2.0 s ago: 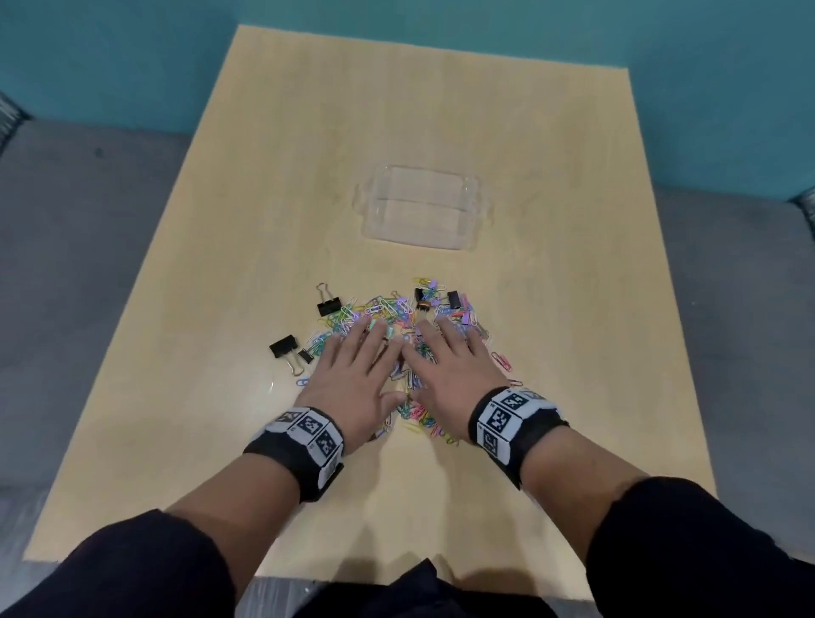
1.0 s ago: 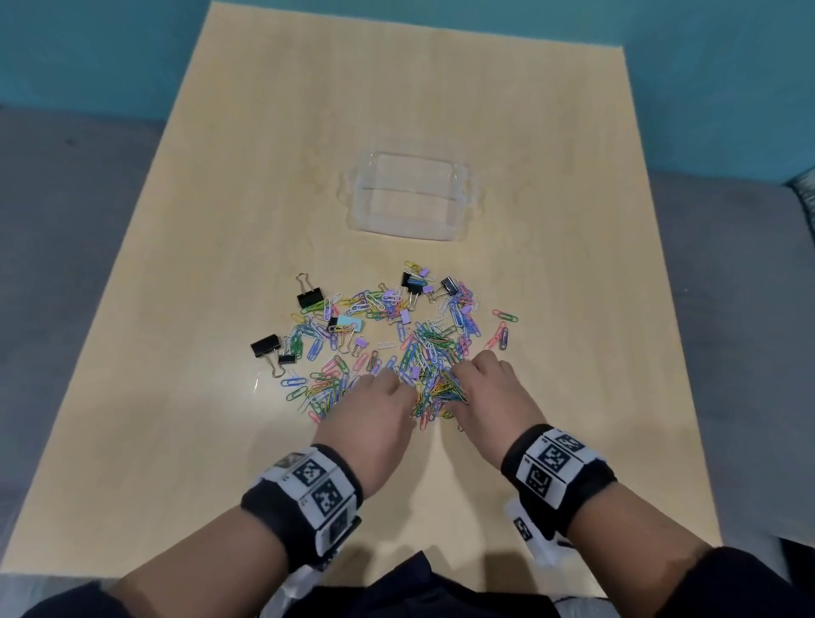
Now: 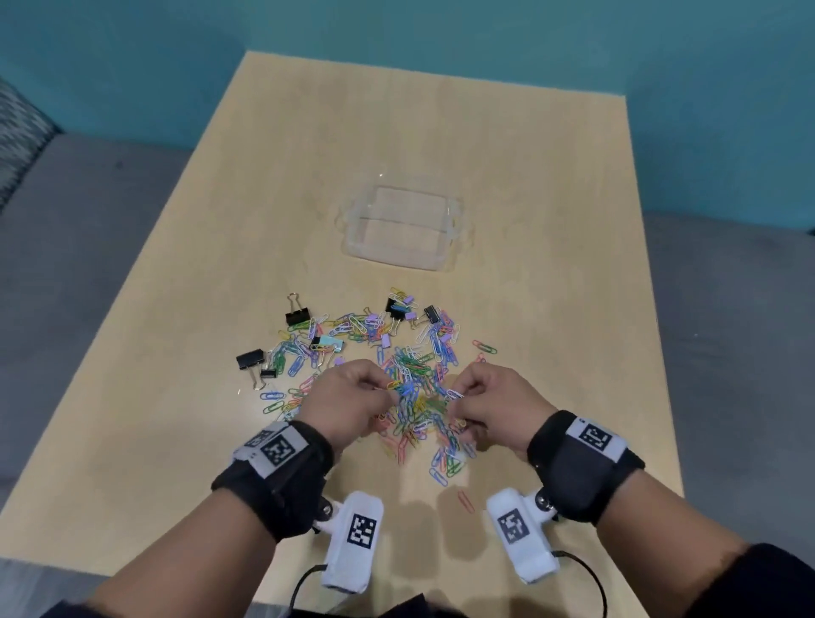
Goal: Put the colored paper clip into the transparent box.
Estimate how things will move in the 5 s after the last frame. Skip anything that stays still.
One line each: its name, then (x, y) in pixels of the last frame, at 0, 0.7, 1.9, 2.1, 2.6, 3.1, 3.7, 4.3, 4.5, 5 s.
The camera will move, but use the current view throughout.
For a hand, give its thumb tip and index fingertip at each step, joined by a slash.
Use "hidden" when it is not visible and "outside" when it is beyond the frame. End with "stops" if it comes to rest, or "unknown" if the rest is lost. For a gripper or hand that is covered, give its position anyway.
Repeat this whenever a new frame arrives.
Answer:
bunch of colored paper clips: (418, 400) (399, 209) (393, 238) (393, 238) (393, 238) (393, 238) (393, 238) hidden hidden hidden
bunch of colored paper clips: hidden hidden (419, 408) (423, 409) (418, 394) (411, 408) (412, 406) (395, 228) (394, 227) hidden
left hand: (394, 399)/(390, 393) (377, 209)/(384, 206) (402, 471)/(393, 449) (411, 463)/(418, 415) (404, 449)/(421, 413) (387, 466)/(399, 443) (383, 412)/(382, 403) (370, 224)/(370, 216) (377, 215)/(379, 204) (315, 354)/(326, 349)
right hand: (453, 412)/(459, 398) (420, 213)/(415, 207) (456, 465)/(457, 430) (438, 465)/(442, 397) (435, 413)/(431, 359) (439, 422)/(429, 410) (448, 416)/(449, 408) (423, 235)/(423, 227) (413, 220)/(412, 212) (433, 374)/(423, 349)

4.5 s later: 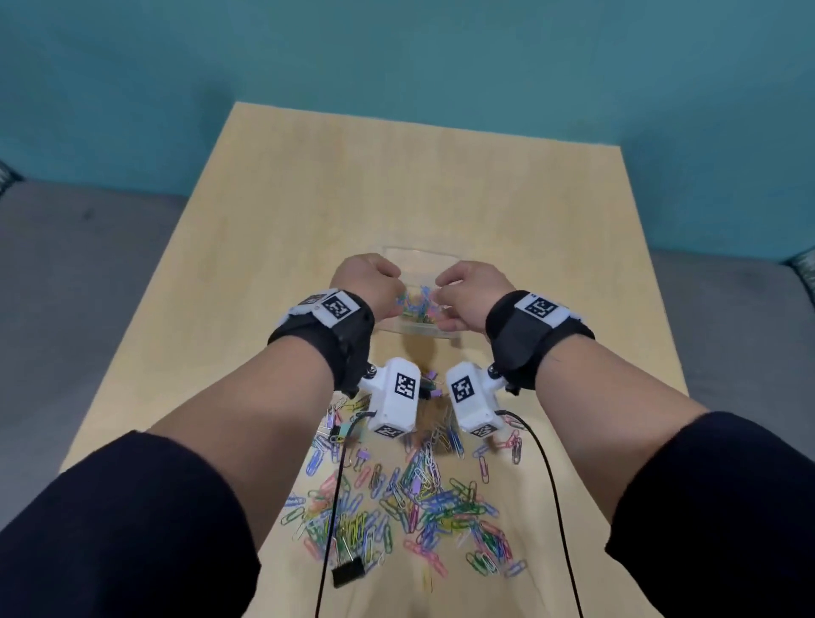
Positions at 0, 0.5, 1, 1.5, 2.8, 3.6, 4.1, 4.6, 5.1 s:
bunch of colored paper clips: hidden (431, 512) (429, 522) (439, 516) (433, 488) (428, 282) hidden hidden hidden
left hand: (399, 290)/(402, 281) (341, 456)/(352, 447) (411, 609)/(411, 576) (430, 529)/(401, 489) (367, 504)/(376, 504) (394, 288)/(398, 279) (370, 341)/(381, 338) (388, 398)/(399, 358) (375, 453)/(393, 404)
right hand: (438, 294)/(436, 285) (471, 465)/(455, 434) (478, 566)/(468, 497) (437, 547)/(452, 499) (480, 493)/(479, 487) (441, 288)/(450, 281) (494, 318)/(490, 309) (515, 503)/(497, 446) (498, 484)/(479, 421)

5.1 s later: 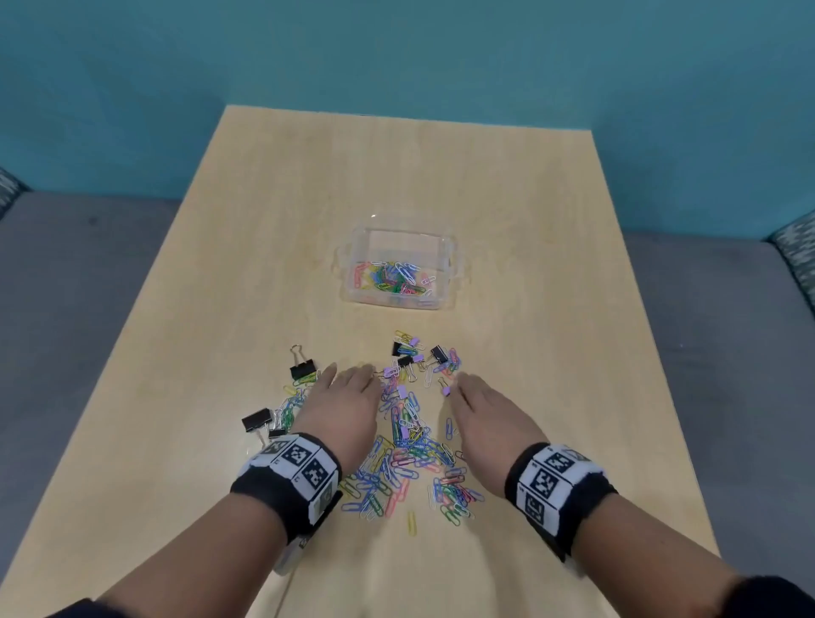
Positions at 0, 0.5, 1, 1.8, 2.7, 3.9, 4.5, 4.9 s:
bunch of colored paper clips: hidden (423, 452) (430, 454) (435, 467) (427, 450) (394, 273) hidden hidden
left hand: (361, 411)/(377, 367) (382, 479)/(376, 451) (402, 447)/(389, 400) (422, 542)/(401, 460) (392, 453)/(402, 452) (340, 270)/(344, 263) (374, 603)/(377, 599) (375, 595)/(379, 568)
right hand: (475, 435)/(457, 379) (515, 453)/(492, 407) (497, 448)/(475, 404) (460, 537)/(469, 452) (465, 453)/(457, 453) (449, 271)/(444, 266) (487, 548)/(478, 534) (431, 561)/(402, 508)

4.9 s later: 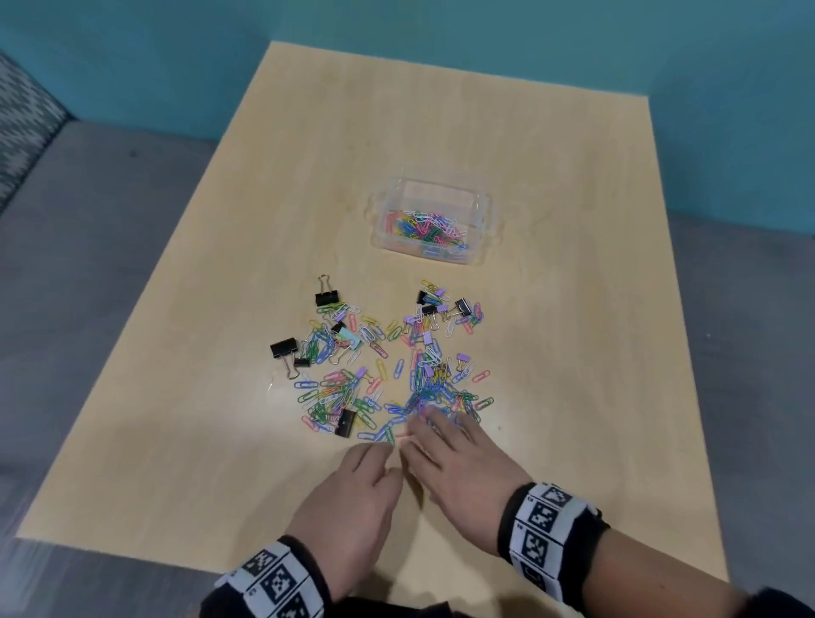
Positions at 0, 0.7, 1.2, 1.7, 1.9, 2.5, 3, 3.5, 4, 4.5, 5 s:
bunch of colored paper clips: (430, 401) (436, 403) (433, 388) (429, 393) (434, 381) (444, 205) hidden hidden hidden hidden hidden
small purple binder clip: (462, 359) (462, 359) (462, 359) (462, 359) (462, 359) (462, 359) (462, 359) (464, 371) (465, 384) (465, 378) (493, 362)
left hand: (384, 511)/(389, 491) (419, 447)/(419, 397) (408, 399)/(418, 396) (398, 401)/(406, 394) (399, 390)/(398, 378) (419, 202)/(417, 189) (384, 227)/(386, 222) (400, 446)/(409, 431) (399, 498)/(405, 470) (399, 499)/(404, 471) (400, 492)/(405, 460)
right hand: (437, 491)/(414, 443) (435, 446)/(447, 388) (453, 403)/(442, 394) (466, 409)/(465, 401) (472, 397)/(476, 386) (466, 222)/(472, 209) (494, 264)/(481, 253) (476, 425)/(459, 383) (509, 421)/(473, 390) (504, 456)/(479, 421) (478, 417)/(460, 369)

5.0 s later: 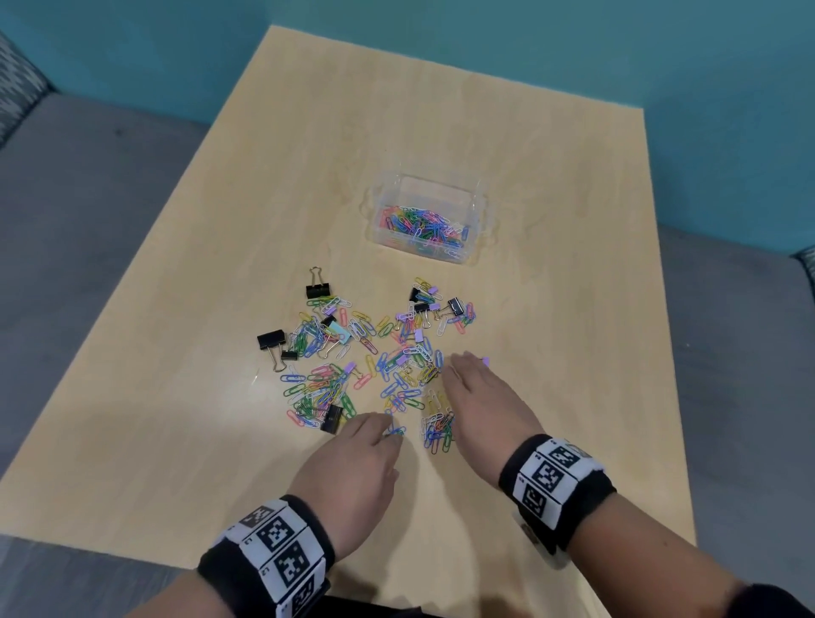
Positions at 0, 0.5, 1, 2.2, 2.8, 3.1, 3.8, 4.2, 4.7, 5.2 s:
bunch of colored paper clips: (414, 389) (412, 393) (411, 397) (415, 402) (418, 410) (423, 404) (423, 401) (427, 351) (433, 216) hidden
left hand: (385, 491)/(392, 458) (394, 483)/(394, 440) (394, 481)/(397, 433) (393, 466)/(395, 421) (395, 467)/(400, 416) (406, 446)/(411, 393) (390, 397)/(398, 403) (401, 358)/(400, 350) (420, 199)/(429, 185) (369, 370)/(388, 361)
right hand: (466, 417)/(450, 368) (461, 427)/(434, 382) (443, 441)/(431, 409) (458, 443)/(438, 403) (433, 452)/(427, 404) (427, 441)/(431, 384) (444, 405)/(436, 406) (452, 354)/(457, 350) (446, 205)/(449, 200) (454, 396)/(434, 382)

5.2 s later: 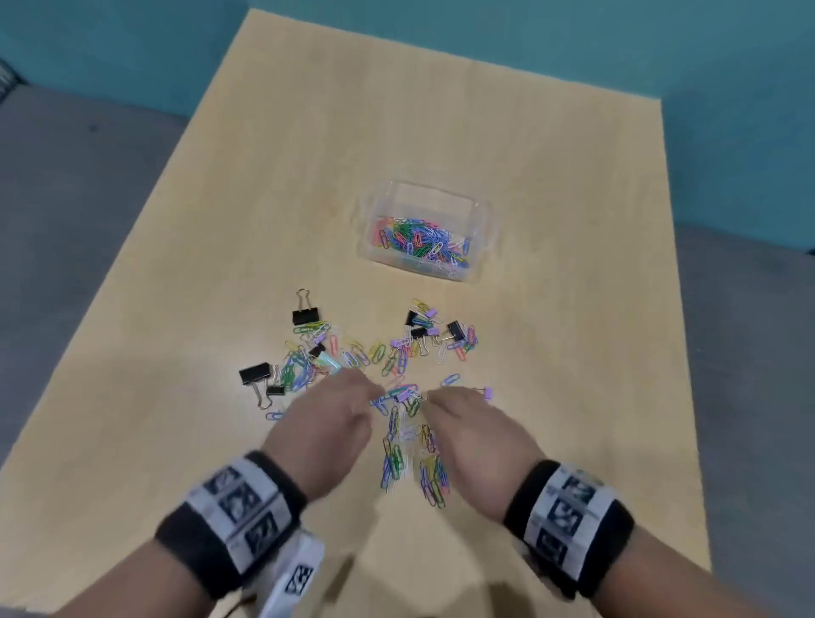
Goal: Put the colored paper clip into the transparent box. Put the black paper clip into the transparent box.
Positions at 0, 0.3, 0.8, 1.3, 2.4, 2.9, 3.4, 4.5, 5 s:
bunch of colored paper clips: hidden hidden hidden (430, 430) (429, 442) (421, 454) (418, 423) (434, 214) (424, 240)
left hand: (360, 415)/(381, 400) (365, 498)/(390, 483) (364, 512)/(389, 486) (412, 426)/(408, 376) (417, 465)/(403, 410) (401, 509)/(396, 433) (400, 428)/(409, 417) (415, 215)/(419, 205) (369, 299)/(380, 297)
right hand: (455, 439)/(432, 420) (437, 469)/(406, 418) (414, 389)/(405, 377) (474, 420)/(455, 390) (469, 463)/(439, 416) (437, 502)/(436, 432) (432, 433)/(425, 428) (453, 223)/(456, 219) (481, 333)/(463, 320)

